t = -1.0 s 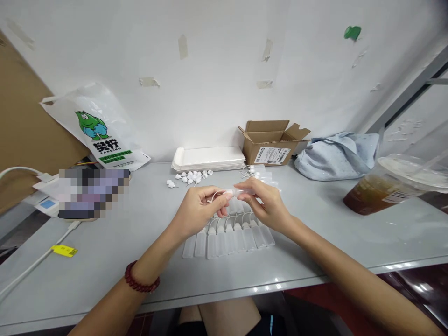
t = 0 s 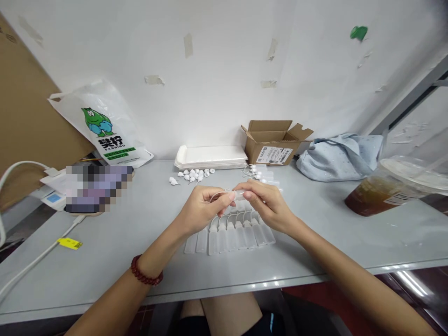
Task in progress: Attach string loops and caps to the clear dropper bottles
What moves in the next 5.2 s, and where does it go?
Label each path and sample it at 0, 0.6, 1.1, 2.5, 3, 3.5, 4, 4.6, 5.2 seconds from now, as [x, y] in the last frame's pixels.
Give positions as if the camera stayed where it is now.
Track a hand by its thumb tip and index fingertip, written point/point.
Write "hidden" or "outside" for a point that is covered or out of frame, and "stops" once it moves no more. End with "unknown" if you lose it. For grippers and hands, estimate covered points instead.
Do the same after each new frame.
clear dropper bottle: [238, 194] [253, 187] [274, 192] [271, 195] stops
clear dropper bottle: hidden hidden [239, 201] [239, 201] [239, 201] [239, 201] [241, 202] [240, 191] [237, 198]
small white cap: hidden hidden hidden hidden [174, 182] [176, 181] [177, 186] [214, 182] [226, 189]
left hand: [235, 194]/[222, 215] [234, 195]/[226, 210] [215, 184]/[216, 193] [194, 178]/[193, 187] [173, 187]/[174, 180] [174, 185]/[175, 177] [178, 189]/[178, 187] [218, 183]/[216, 183] [228, 191]/[228, 192]
right hand: [245, 193]/[234, 195] [254, 178]/[252, 189] [272, 194]/[272, 190] [272, 197]/[270, 174] [269, 194]/[269, 174] [257, 189]/[253, 179] [253, 200]/[238, 202] [241, 194]/[234, 191] [240, 207]/[233, 207]

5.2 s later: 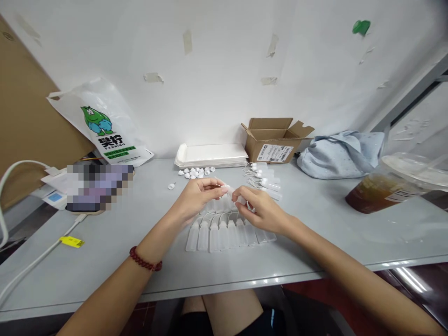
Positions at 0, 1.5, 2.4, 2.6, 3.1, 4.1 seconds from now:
left hand: [229, 189]/[229, 190] [235, 188]/[229, 204] [235, 197]/[233, 198] [233, 191]/[231, 195] [233, 186]/[231, 204] [232, 185]/[231, 201]
right hand: [240, 205]/[234, 205] [242, 187]/[248, 191] [244, 184]/[249, 189] [239, 192]/[246, 185] [242, 191]/[237, 186] [241, 187]/[239, 189]

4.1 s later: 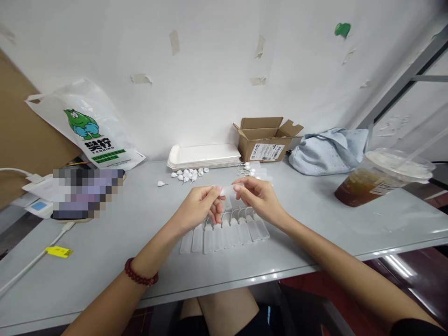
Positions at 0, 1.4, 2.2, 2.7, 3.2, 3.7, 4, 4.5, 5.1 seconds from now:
clear dropper bottle: [230, 191] [233, 195] [256, 159] [256, 166] stops
clear dropper bottle: [262, 228] [262, 228] [262, 228] [262, 228] [262, 228] [263, 224] [257, 202] [238, 194] [238, 191]
small white cap: [222, 192] [225, 198] [249, 157] [247, 165] [248, 167] hidden hidden hidden hidden
small white cap: [160, 184] [160, 184] hidden hidden hidden [203, 190] [216, 198] [226, 196] [225, 188]
left hand: [225, 185]/[224, 201] [235, 197]/[229, 217] [174, 180]/[174, 178] [164, 189]/[167, 184] [166, 195]/[167, 196] [208, 191]/[209, 190] [223, 199]/[224, 195] [233, 198]/[232, 192] [230, 192]/[229, 184]
right hand: [233, 186]/[232, 188] [236, 184]/[242, 201] [261, 158]/[259, 159] [265, 165]/[259, 163] [266, 163]/[265, 164] [256, 225]/[275, 228] [251, 201]/[265, 208] [230, 202]/[243, 199] [232, 195]/[243, 192]

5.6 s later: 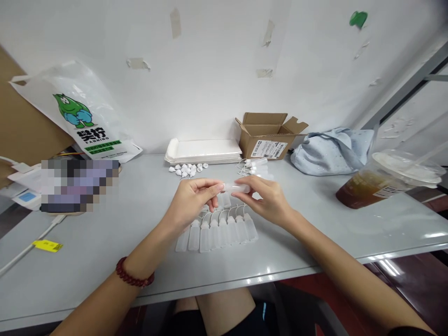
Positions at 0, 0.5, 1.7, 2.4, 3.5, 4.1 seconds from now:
left hand: [227, 186]/[227, 187] [227, 186]/[226, 187] [229, 183]/[230, 194] [231, 188]/[226, 201] [230, 188]/[228, 206] [229, 184]/[227, 205]
right hand: [235, 194]/[235, 186] [238, 196]/[234, 186] [240, 180]/[241, 185] [238, 189]/[241, 182] [238, 189]/[234, 189] [239, 183]/[238, 190]

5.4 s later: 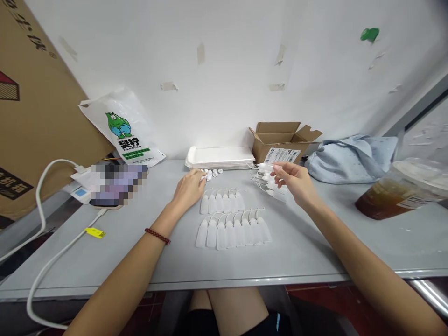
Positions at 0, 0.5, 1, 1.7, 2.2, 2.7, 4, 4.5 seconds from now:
clear dropper bottle: [265, 231] [265, 231] [265, 231] [265, 231] [265, 231] [265, 231] [268, 241] [270, 218]
small white cap: hidden hidden hidden [200, 185] [202, 186] [200, 186] [224, 186] [227, 188]
left hand: [204, 179]/[208, 176] [201, 183]/[208, 180] [197, 181]/[201, 178] [198, 186]/[202, 183] [201, 186]/[206, 185] [200, 187]/[203, 184] [229, 188]/[225, 186] [232, 191]/[229, 189]
right hand: [272, 166]/[271, 168] [274, 170]/[275, 171] [275, 172]/[277, 173] [278, 170]/[285, 167] [277, 173]/[279, 176] [260, 230]/[282, 243] [271, 240]/[288, 243] [268, 221]/[281, 226]

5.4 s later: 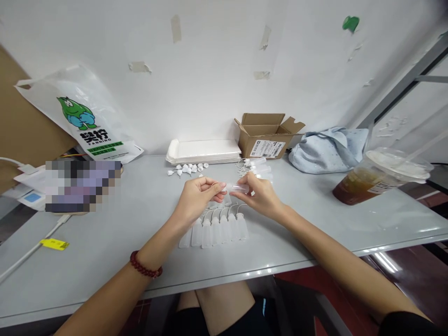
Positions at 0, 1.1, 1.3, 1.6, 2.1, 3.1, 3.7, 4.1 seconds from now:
left hand: [228, 183]/[224, 187] [228, 180]/[228, 189] [229, 187]/[228, 196] [231, 194]/[230, 189] [237, 197]/[231, 207] [230, 191]/[226, 200] [230, 184]/[221, 203] [228, 191]/[221, 199]
right hand: [231, 193]/[240, 188] [231, 194]/[244, 186] [230, 195]/[244, 187] [233, 191]/[243, 187] [234, 182]/[248, 194] [240, 181]/[240, 182] [237, 186]/[240, 184] [238, 183]/[241, 187]

